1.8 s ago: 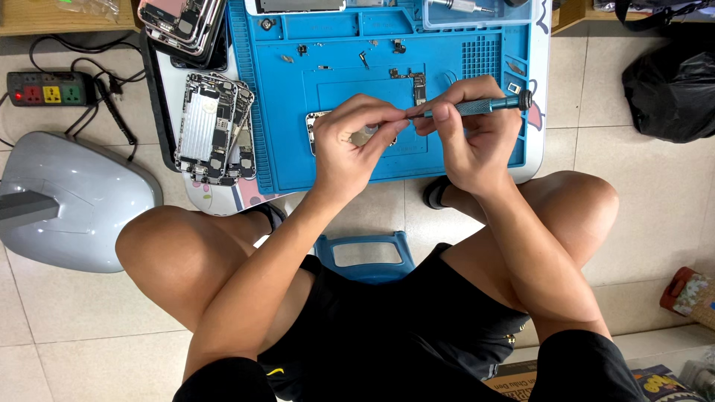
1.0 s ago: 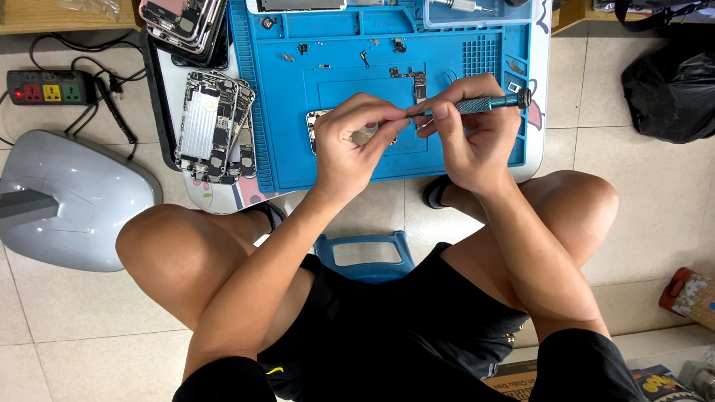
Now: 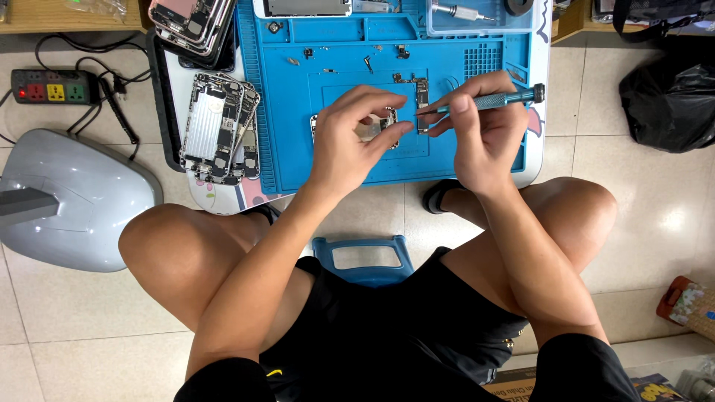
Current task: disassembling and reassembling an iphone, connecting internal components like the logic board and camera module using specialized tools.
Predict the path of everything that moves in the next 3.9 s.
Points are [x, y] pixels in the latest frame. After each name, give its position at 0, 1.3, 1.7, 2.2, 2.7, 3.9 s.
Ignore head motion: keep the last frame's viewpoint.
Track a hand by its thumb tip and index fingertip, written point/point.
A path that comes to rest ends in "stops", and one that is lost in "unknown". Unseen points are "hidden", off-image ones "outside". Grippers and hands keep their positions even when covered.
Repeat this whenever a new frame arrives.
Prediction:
teal precision screwdriver: [487, 102] [458, 94] [441, 104] [413, 106] [410, 108] [399, 114]
open iPhone rear housing: [357, 131] [363, 138] [358, 122] [367, 121] [374, 119] [375, 121]
left hand: [413, 125]/[405, 101] [353, 155]/[370, 110] [330, 131]/[359, 92] [361, 136]/[355, 113] [372, 132]/[365, 113] [369, 124]/[365, 117]
right hand: [459, 97]/[450, 101] [458, 84]/[436, 101] [436, 92]/[436, 101] [401, 102]/[402, 104] [393, 106]/[401, 106] [384, 113]/[392, 109]

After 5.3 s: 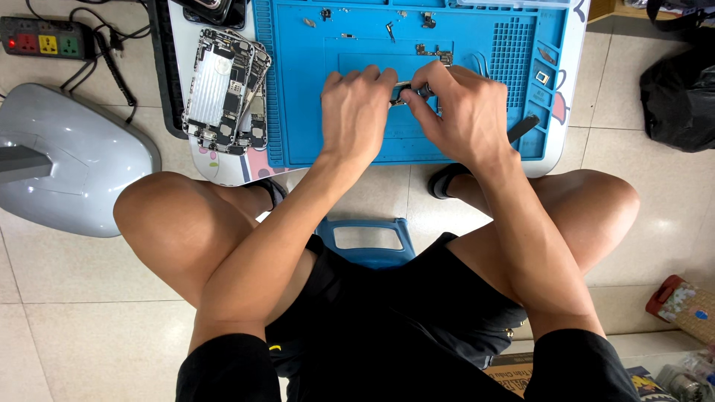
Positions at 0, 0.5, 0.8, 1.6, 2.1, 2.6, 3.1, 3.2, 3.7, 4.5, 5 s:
left hand: [380, 90]/[383, 92] [377, 90]/[384, 91] [376, 88]/[381, 94] [381, 91]/[385, 82] [376, 90]/[381, 94] [384, 95]/[385, 82] [379, 94]/[384, 84] [378, 91]/[384, 79] [381, 93]/[383, 83] [386, 99]/[382, 83] [380, 96]/[382, 77]
right hand: [407, 89]/[420, 86] [393, 80]/[417, 86] [394, 76]/[421, 89] [411, 69]/[408, 65] [401, 69]/[406, 73] [403, 70]/[406, 70] [410, 74]/[406, 68] [408, 74]/[405, 66] [404, 73]/[407, 63] [403, 67]/[409, 69] [407, 71]/[401, 57]

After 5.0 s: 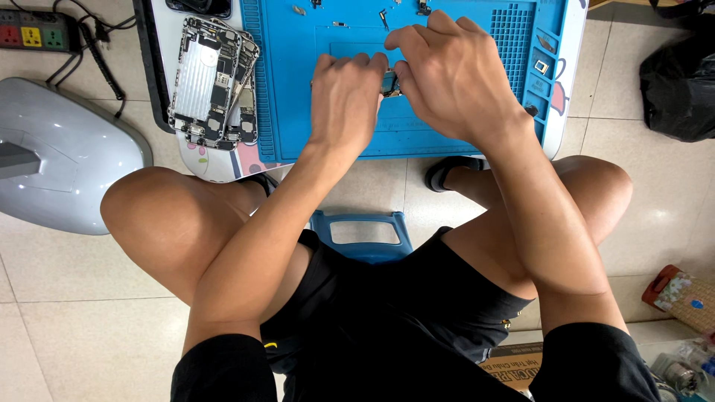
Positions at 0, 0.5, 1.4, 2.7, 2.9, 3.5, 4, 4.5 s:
left hand: [375, 87]/[377, 68] [365, 76]/[376, 63] [363, 83]/[369, 82] stops
right hand: [402, 61]/[395, 46] [402, 63]/[391, 49] [396, 45]/[412, 56] [390, 70]/[398, 59] [394, 71]/[404, 67] [387, 73]/[405, 68] [389, 70]/[396, 52] [399, 66]/[400, 51]

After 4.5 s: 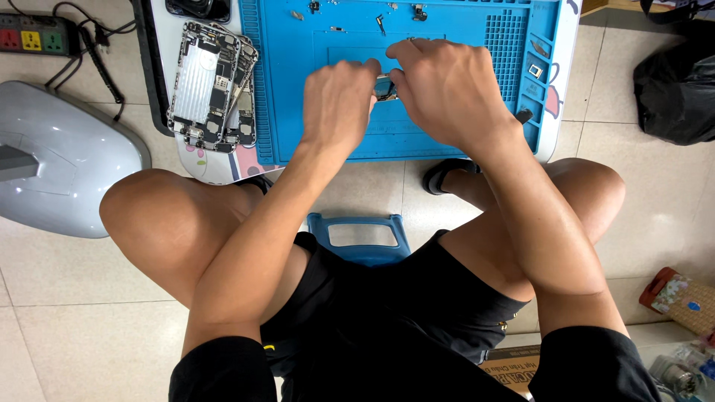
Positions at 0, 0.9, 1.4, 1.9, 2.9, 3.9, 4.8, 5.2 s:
teal precision screwdriver: hidden hidden hidden hidden [420, 84] [481, 86] [508, 85] [511, 70]
open iPhone rear housing: [381, 88] [380, 89] [379, 90] [380, 90] [383, 90] [379, 89] [375, 82] [367, 79]
left hand: [364, 90]/[365, 83] [365, 90]/[367, 79] [358, 87]/[365, 85] [360, 88]/[367, 84] [362, 87]/[372, 73] [352, 86]/[369, 85] [367, 93]/[391, 36] [371, 109]/[397, 36]
right hand: [396, 70]/[397, 56] [392, 75]/[389, 59] [387, 74]/[389, 63] [385, 65]/[407, 83] [400, 74]/[397, 53] [478, 71]/[473, 55] [502, 68]/[505, 48] [517, 52]/[520, 37]

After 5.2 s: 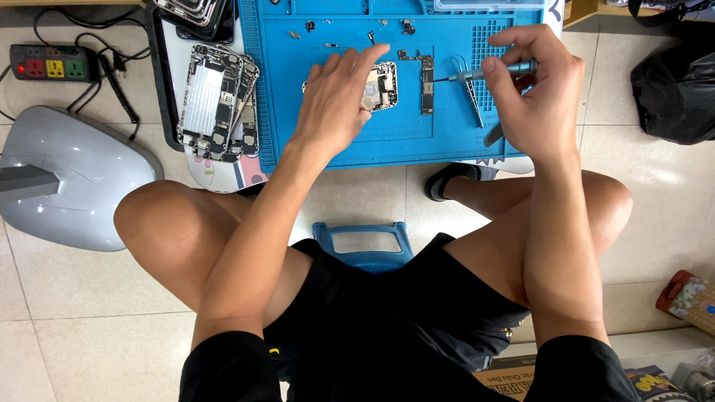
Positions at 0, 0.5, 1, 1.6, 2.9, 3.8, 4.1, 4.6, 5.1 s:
teal precision screwdriver: [487, 73] [485, 70] [483, 70] [458, 77] [499, 42] [490, 37] [485, 37] [488, 37] [506, 39]
open iPhone rear housing: [357, 88] [355, 89] [356, 87] [359, 91] [362, 95] [357, 99] [355, 99] [359, 105] [359, 105]
left hand: [364, 117]/[383, 47] [362, 116]/[373, 96] [368, 113]/[382, 98] [365, 108]/[371, 106] [364, 119]/[379, 77] [368, 124]/[378, 72] [368, 126]/[371, 73] [368, 128]/[389, 81] [367, 128]/[387, 82]
right hand: [491, 56]/[493, 42] [476, 64]/[482, 63] [469, 67]/[474, 63] [442, 72]/[447, 75] [493, 43]/[496, 35] [488, 38]/[495, 46] [489, 42]/[491, 35] [485, 44]/[493, 35] [497, 37]/[504, 33]

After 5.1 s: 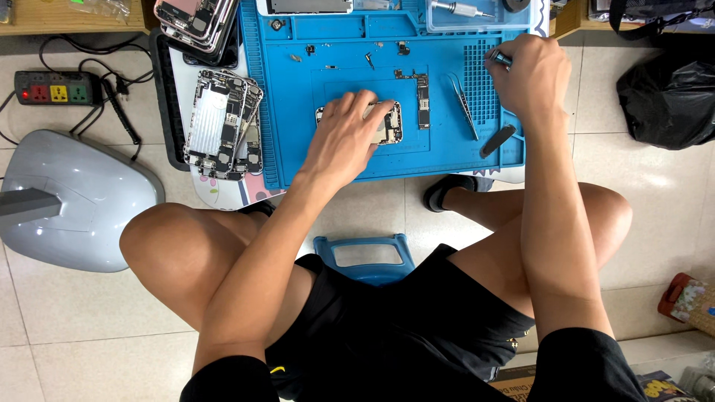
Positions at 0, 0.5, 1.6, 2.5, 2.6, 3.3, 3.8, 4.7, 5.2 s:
teal precision screwdriver: [499, 59] [488, 53] [472, 57] [420, 122] [420, 122] [441, 102] [452, 104] [472, 89] [478, 101]
left hand: [369, 146]/[388, 102] [370, 144]/[388, 101] [372, 153]/[385, 109] [407, 115]/[414, 116] [407, 114]/[413, 114] [403, 99]/[413, 92] [411, 93]/[421, 89] [402, 135]/[400, 131] [403, 128]/[406, 125]
right hand: [491, 58]/[497, 54] [478, 54]/[497, 63] [475, 60]/[490, 64] [414, 117]/[411, 116] [417, 116]/[412, 113] [415, 87]/[423, 88] [419, 92]/[428, 96] [493, 73]/[445, 85] [477, 95]/[450, 99]

